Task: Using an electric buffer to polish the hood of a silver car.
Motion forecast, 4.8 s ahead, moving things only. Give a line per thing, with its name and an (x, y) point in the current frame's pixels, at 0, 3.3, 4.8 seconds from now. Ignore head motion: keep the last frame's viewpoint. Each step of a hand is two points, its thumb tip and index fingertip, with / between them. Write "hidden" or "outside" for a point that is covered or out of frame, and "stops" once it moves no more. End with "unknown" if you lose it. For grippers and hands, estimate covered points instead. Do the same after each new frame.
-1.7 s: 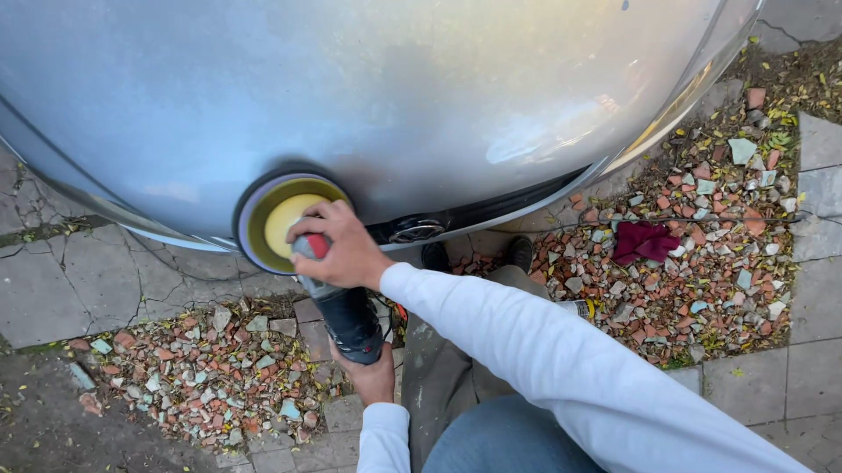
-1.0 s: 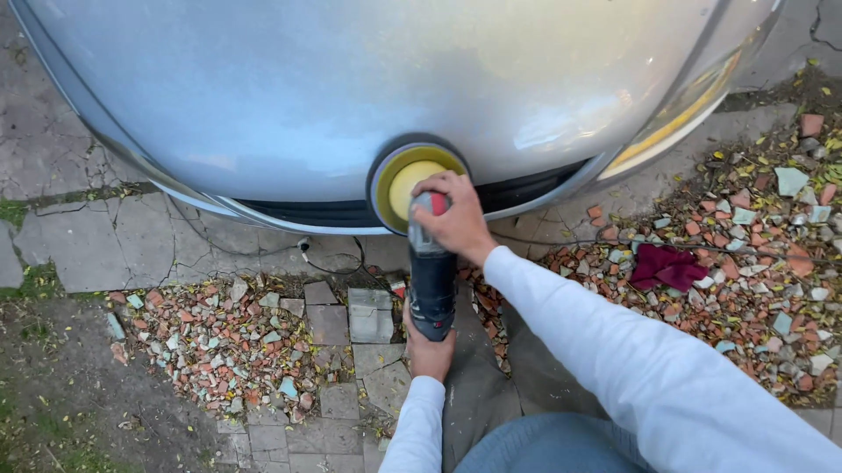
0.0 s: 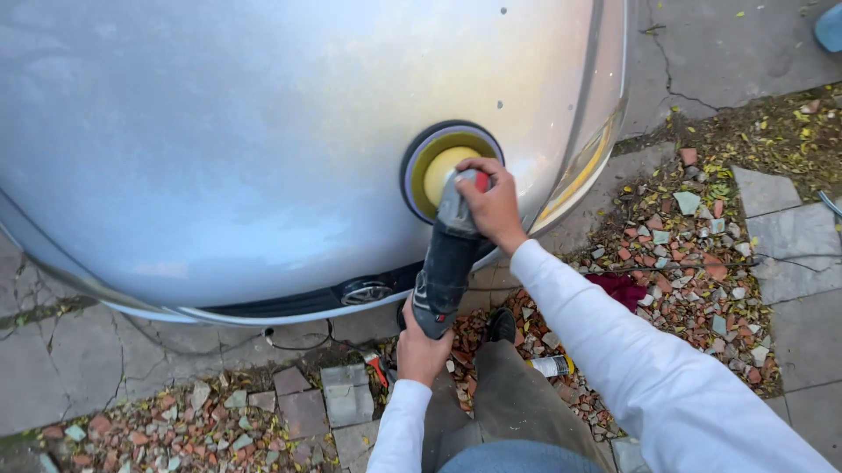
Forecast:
black electric buffer with yellow pad: (450, 242) (398, 84) outside
left hand: (448, 327)/(412, 290) (425, 240)/(394, 202) (294, 140)/(249, 127)
right hand: (460, 181)/(459, 170) outside outside

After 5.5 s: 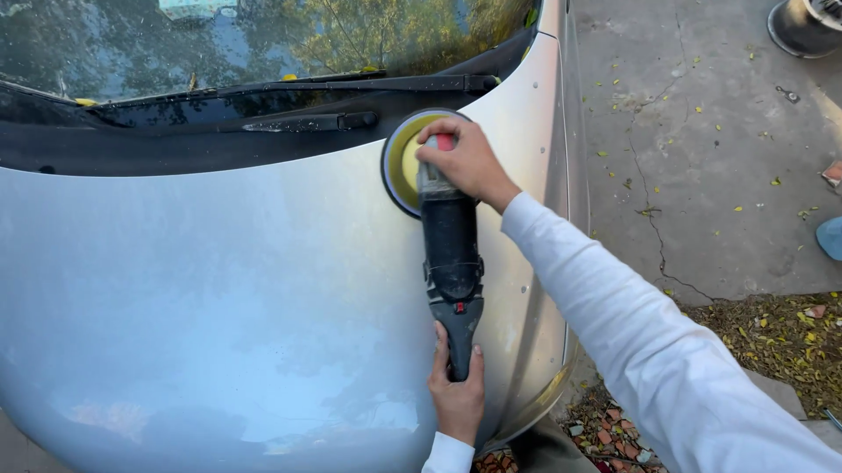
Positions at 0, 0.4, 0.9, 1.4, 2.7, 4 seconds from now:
black electric buffer with yellow pad: (449, 229) (499, 211) (445, 236) (323, 313) (502, 203) (540, 208)
left hand: (476, 354)/(441, 324) (521, 338)/(488, 305) (501, 352)/(462, 333) (419, 400)/(368, 398) (556, 320)/(513, 295) (599, 308)/(550, 295)
right hand: (421, 154)/(420, 148) (488, 135)/(484, 129) (408, 172)/(405, 166) (247, 269)/(244, 264) (464, 134)/(459, 128) (502, 142)/(497, 140)

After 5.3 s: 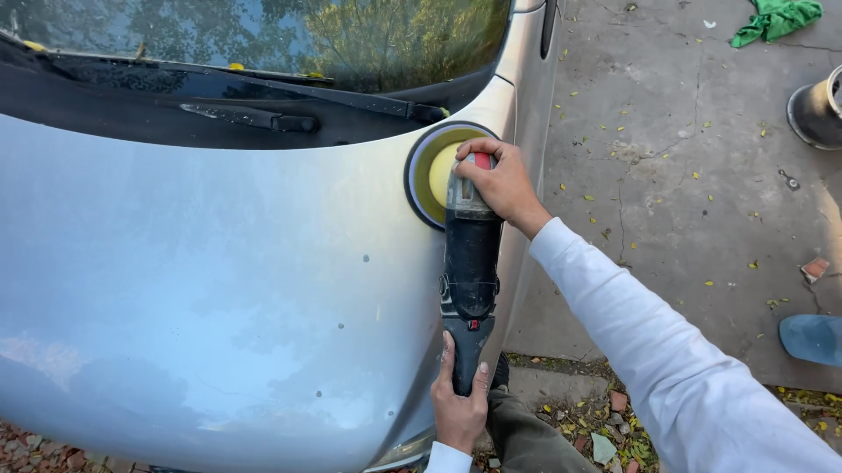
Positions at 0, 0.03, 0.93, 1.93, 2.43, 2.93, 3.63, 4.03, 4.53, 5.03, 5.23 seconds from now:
black electric buffer with yellow pad: (471, 243) (467, 242) (444, 222) (446, 249) (412, 294) (415, 255) (421, 266) (406, 296) (335, 320) (295, 334) (319, 335)
left hand: (481, 367)/(449, 332) (477, 368)/(445, 333) (453, 349)/(422, 313) (455, 363)/(437, 336) (418, 384)/(421, 388) (400, 349)/(387, 330) (426, 390)/(393, 351) (418, 419)/(387, 381) (360, 441)/(325, 405) (334, 452)/(297, 419) (354, 451)/(316, 416)
right hand: (459, 169)/(458, 162) (454, 170)/(453, 163) (430, 145)/(430, 140) (440, 177)/(440, 170) (390, 230)/(390, 221) (409, 181)/(410, 175) (420, 190)/(417, 181) (392, 225)/(390, 217) (305, 252)/(307, 244) (252, 275)/(256, 267) (281, 271)/(284, 263)

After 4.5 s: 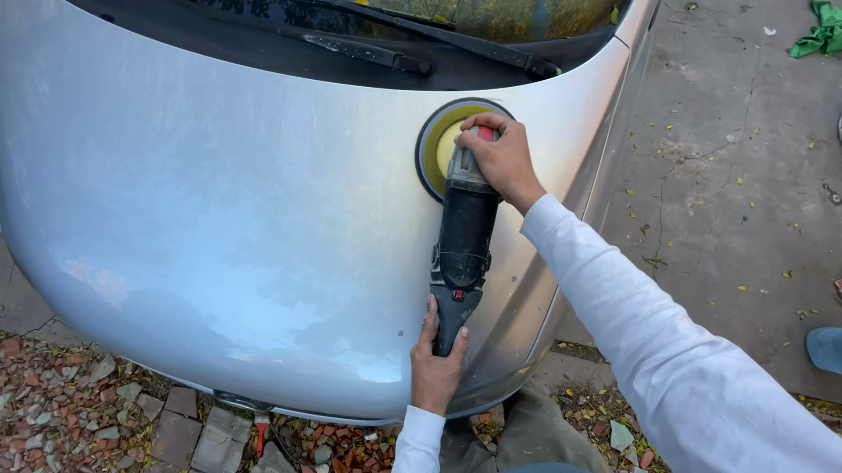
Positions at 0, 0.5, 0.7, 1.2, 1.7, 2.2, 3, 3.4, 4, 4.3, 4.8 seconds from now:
black electric buffer with yellow pad: (467, 215) (424, 222) (446, 228) (537, 212) (516, 223) (423, 214) (490, 164) (584, 158) (574, 200) (518, 206) (422, 238)
left hand: (464, 336)/(431, 298) (433, 341)/(399, 305) (451, 345)/(418, 307) (513, 330)/(488, 286) (493, 337)/(468, 296) (432, 332)/(395, 298) (483, 286)/(449, 246) (558, 280)/(531, 236) (549, 317)/(521, 274) (507, 326)/(473, 286) (453, 346)/(406, 323)
right hand: (460, 140)/(460, 133) (405, 150)/(407, 144) (432, 153)/(433, 147) (550, 133)/(549, 127) (527, 148)/(527, 142) (401, 142)/(404, 139) (483, 75)/(481, 71) (602, 73)/(600, 67) (588, 124)/(586, 118) (512, 128)/(511, 123) (386, 169)/(389, 165)

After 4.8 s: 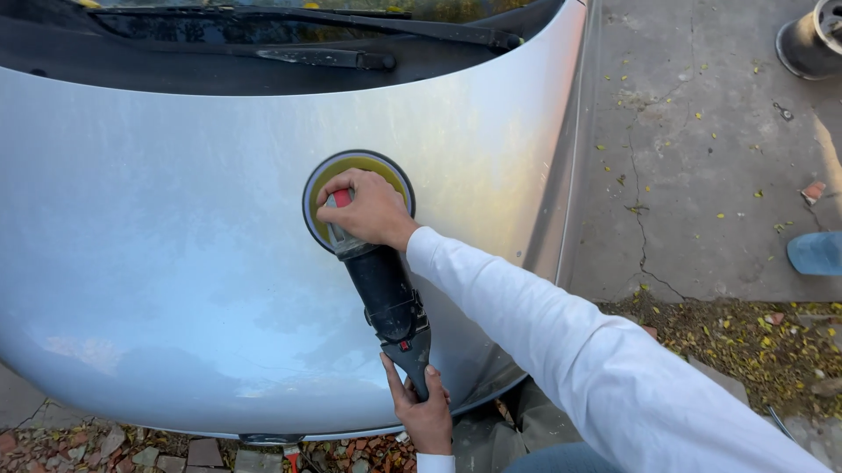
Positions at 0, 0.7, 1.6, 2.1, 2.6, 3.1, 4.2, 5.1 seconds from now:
black electric buffer with yellow pad: (376, 269) (498, 241) (378, 281) (316, 325) (401, 293) (520, 278) (348, 330) (432, 293)
left hand: (430, 368)/(382, 353) (501, 355)/(470, 319) (409, 387)/(372, 358) (383, 417)/(339, 401) (438, 399)/(398, 371) (511, 394)/(483, 350) (404, 429)/(361, 405) (451, 403)/(413, 368)
right hand: (322, 213)/(327, 207) (497, 171)/(493, 164) (348, 219)/(349, 214) (257, 279)/(260, 273) (369, 235)/(369, 230) (530, 209)/(526, 201) (300, 282)/(300, 274) (413, 231)/(413, 224)

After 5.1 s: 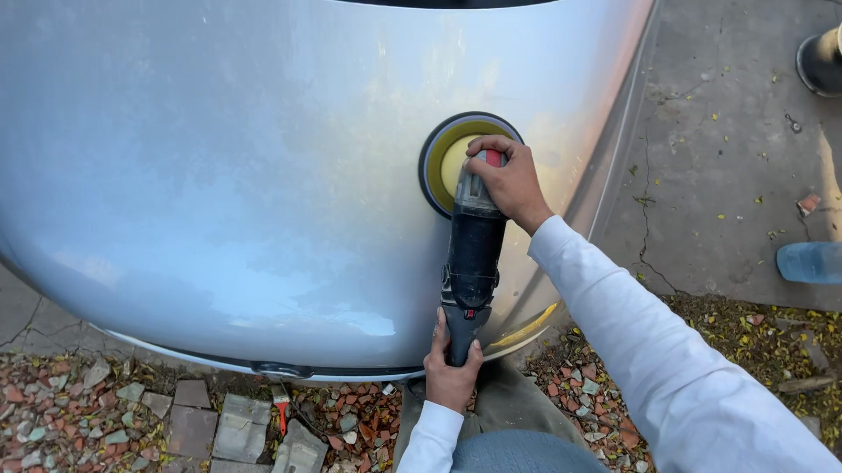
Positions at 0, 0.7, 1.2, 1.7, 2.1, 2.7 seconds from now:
black electric buffer with yellow pad: (475, 235) (560, 255) (475, 275) (404, 301) (418, 306) (424, 306)
left hand: (474, 346)/(441, 309) (533, 362)/(508, 320) (486, 378)/(446, 346) (447, 395)/(398, 375) (460, 400)/(410, 376) (461, 400)/(413, 375)
right hand: (470, 167)/(470, 161) (584, 190)/(583, 185) (466, 213)/(465, 205) (364, 248)/(365, 239) (377, 249)/(379, 241) (387, 246)/(386, 239)

